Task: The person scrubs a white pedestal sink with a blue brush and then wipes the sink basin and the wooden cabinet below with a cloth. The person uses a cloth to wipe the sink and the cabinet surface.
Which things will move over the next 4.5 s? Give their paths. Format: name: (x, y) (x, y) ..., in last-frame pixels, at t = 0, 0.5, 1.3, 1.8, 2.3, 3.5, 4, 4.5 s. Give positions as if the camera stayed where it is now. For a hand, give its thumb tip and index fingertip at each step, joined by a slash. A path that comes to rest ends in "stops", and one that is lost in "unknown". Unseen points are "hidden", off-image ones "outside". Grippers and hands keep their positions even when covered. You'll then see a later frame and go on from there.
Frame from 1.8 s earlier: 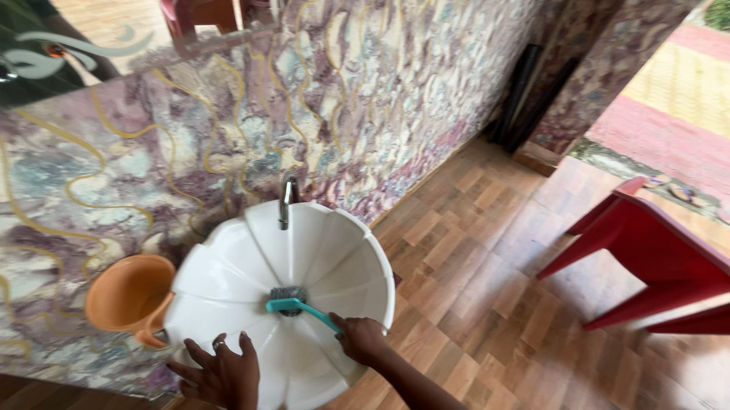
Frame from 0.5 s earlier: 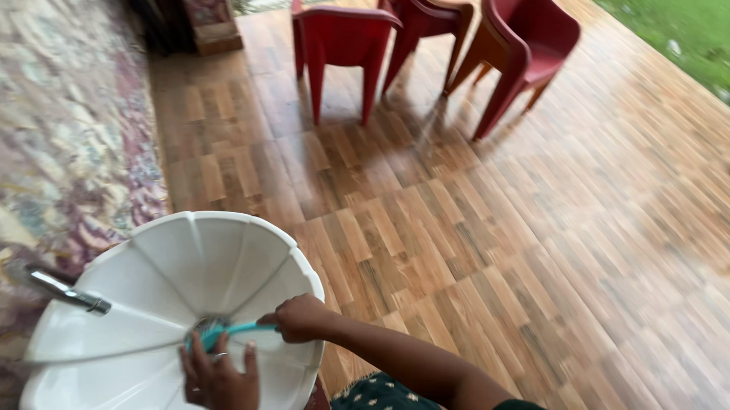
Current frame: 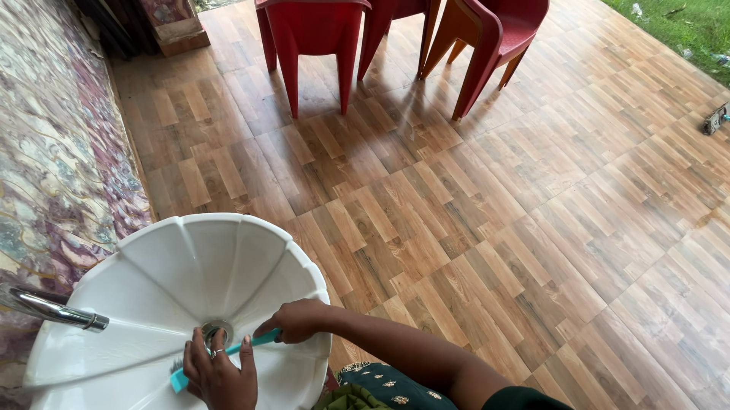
turquoise long-handled scrub brush: (229, 351) (209, 345) (249, 328) (258, 269) (249, 254) (284, 372) (270, 326) (268, 315)
left hand: (248, 341)/(223, 333) (244, 353)/(218, 342) (240, 348)/(213, 341) (263, 398)/outside outside outside outside outside
right hand: (280, 335)/(256, 328) (272, 334)/(254, 326) (299, 323)/(278, 307) (309, 297)/(287, 282) (295, 287)/(281, 270) (328, 311)/(325, 322) (300, 272)/(299, 283) (273, 259)/(260, 284)

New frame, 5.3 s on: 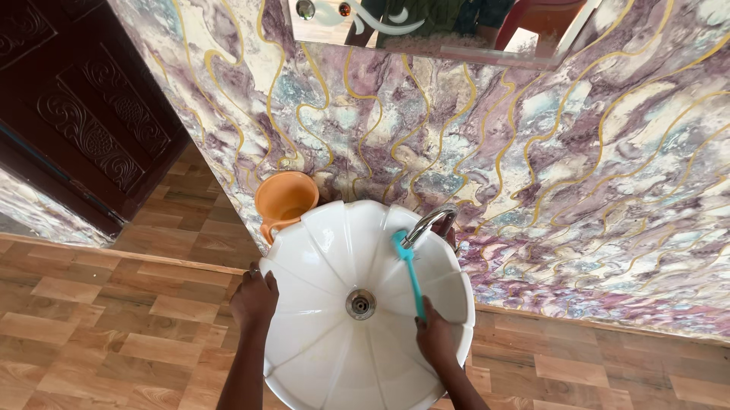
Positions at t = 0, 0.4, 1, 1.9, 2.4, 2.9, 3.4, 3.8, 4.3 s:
turquoise long-handled scrub brush: (412, 273) (393, 287) (452, 307) outside outside outside (399, 383) (378, 372) (378, 372)
grey striped cloth: hidden hidden hidden (405, 388) (405, 388) outside outside outside outside
left hand: (270, 274)/(256, 266) (270, 283)/(255, 274) (258, 268)/(241, 254) (240, 324)/(243, 323) outside outside/(338, 387) outside outside outside
right hand: (417, 324)/(417, 302) (411, 340)/(407, 326) (458, 371)/(464, 349) outside outside outside outside/(398, 399) outside/(413, 388) outside

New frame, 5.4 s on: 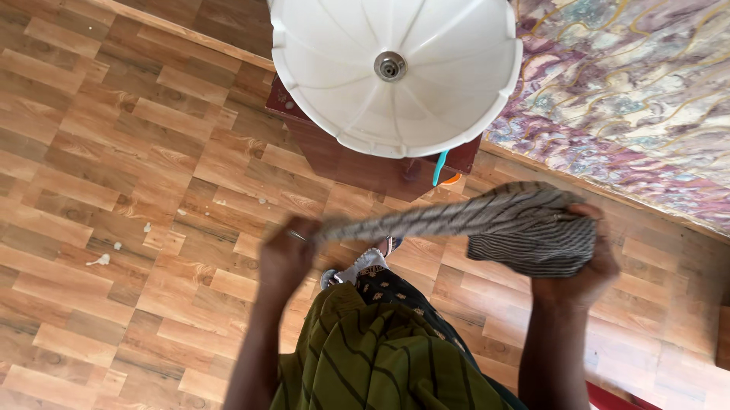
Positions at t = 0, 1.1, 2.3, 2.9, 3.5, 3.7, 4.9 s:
grey striped cloth: (502, 223) (366, 102) outside outside outside outside (383, 75)
left hand: (315, 235)/(318, 224) (375, 170)/(361, 166) (317, 10)/outside outside outside outside (325, 3)/outside
right hand: (595, 229)/(578, 210) (380, 174)/(369, 157) (412, 11)/outside (348, 36)/(351, 10) (355, 44)/(368, 13) (324, 103)/(334, 73) (430, 103)/(448, 90)

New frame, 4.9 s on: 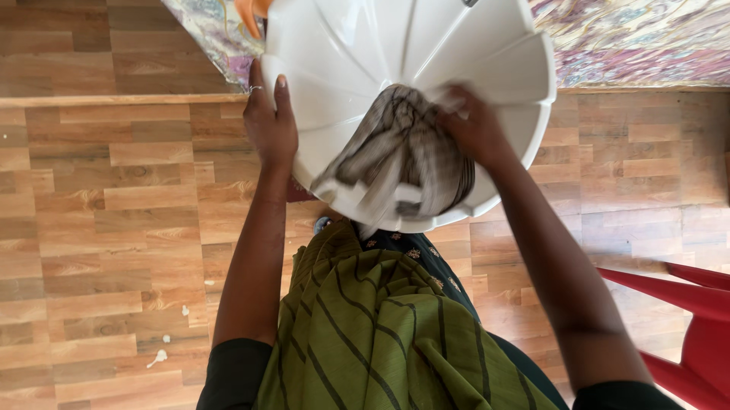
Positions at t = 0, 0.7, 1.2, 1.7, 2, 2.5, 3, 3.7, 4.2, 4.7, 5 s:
grey striped cloth: (401, 154) (357, 68) (342, 44) (320, 179) (304, 140) (298, 49) (390, 134) (343, 32) (379, 167) (328, 181) (331, 146)
left hand: (280, 78)/(253, 60) (276, 70)/(244, 53) (275, 79)/(240, 61) (246, 87)/(223, 54) (228, 92)/(226, 58) (251, 88)/(221, 68) (274, 144)/(232, 147) (281, 155)/(246, 165) (275, 141)/(242, 144) (274, 143)/(224, 142) (279, 141)/(226, 145)
right hand: (435, 124)/(443, 97) (343, 96)/(335, 61) (327, 58)/(325, 29) (327, 195)/(308, 163) (302, 166)/(281, 147) (294, 81)/(272, 52) (392, 162)/(369, 145) (331, 64)/(315, 36) (386, 202)/(357, 181) (337, 210)/(311, 201) (348, 175)/(323, 165)

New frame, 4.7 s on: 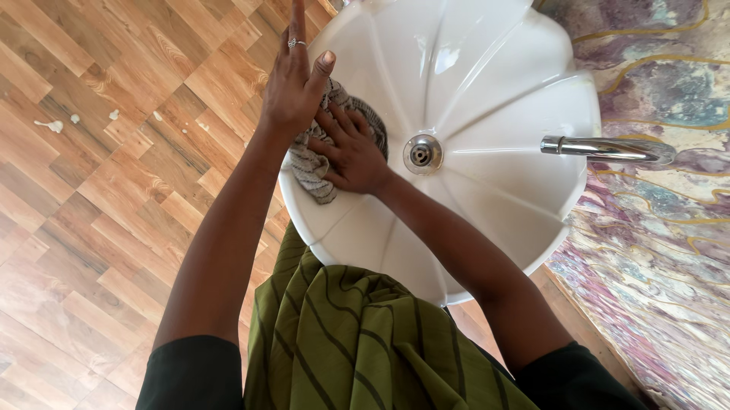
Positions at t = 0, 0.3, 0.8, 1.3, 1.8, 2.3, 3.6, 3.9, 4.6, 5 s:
grey striped cloth: (336, 139) (371, 118) (474, 142) (402, 57) (334, 90) (346, 177) (372, 92) (334, 164) (491, 180) (493, 169)
left hand: (331, 55)/(293, 2) (337, 60)/(293, 8) (336, 69)/(288, 20) (340, 89)/(302, 43) (281, 82)/(251, 18) (347, 38)/outside unknown
right hand: (316, 167)/(306, 137) (357, 154)/(349, 123) (429, 162)/(451, 125) (362, 77)/(380, 36) (306, 113)/(300, 77) (325, 229)/(325, 176) (321, 126)/(345, 77) (306, 230)/(314, 170) (480, 217)/(494, 198) (455, 211)/(467, 167)

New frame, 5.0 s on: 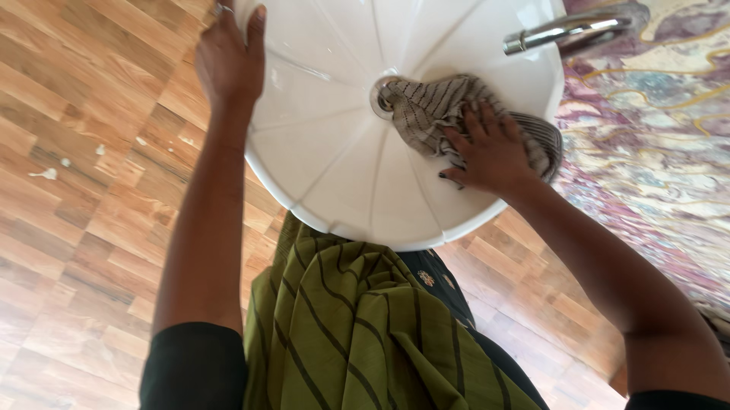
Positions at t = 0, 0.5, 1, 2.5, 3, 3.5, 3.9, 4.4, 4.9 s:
grey striped cloth: (470, 123) (360, 97) (384, 208) outside (428, 39) (350, 234) (505, 115) (475, 88) (400, 39)
left hand: (263, 5)/(232, 8) (258, 17)/(220, 2) (248, 12)/(213, 4) (264, 34)/(224, 27) (259, 39)/(227, 40) (251, 52)/(202, 42) (254, 48)/(201, 41) (257, 56)/(204, 46) (266, 62)/(214, 50)
right hand: (444, 174)/(445, 128) (325, 135)/(330, 88) (418, 207)/(384, 191) outside (385, 81)/(406, 18) (373, 226)/(352, 211) (499, 154)/(553, 96) (488, 104)/(526, 60) (390, 64)/(403, 7)

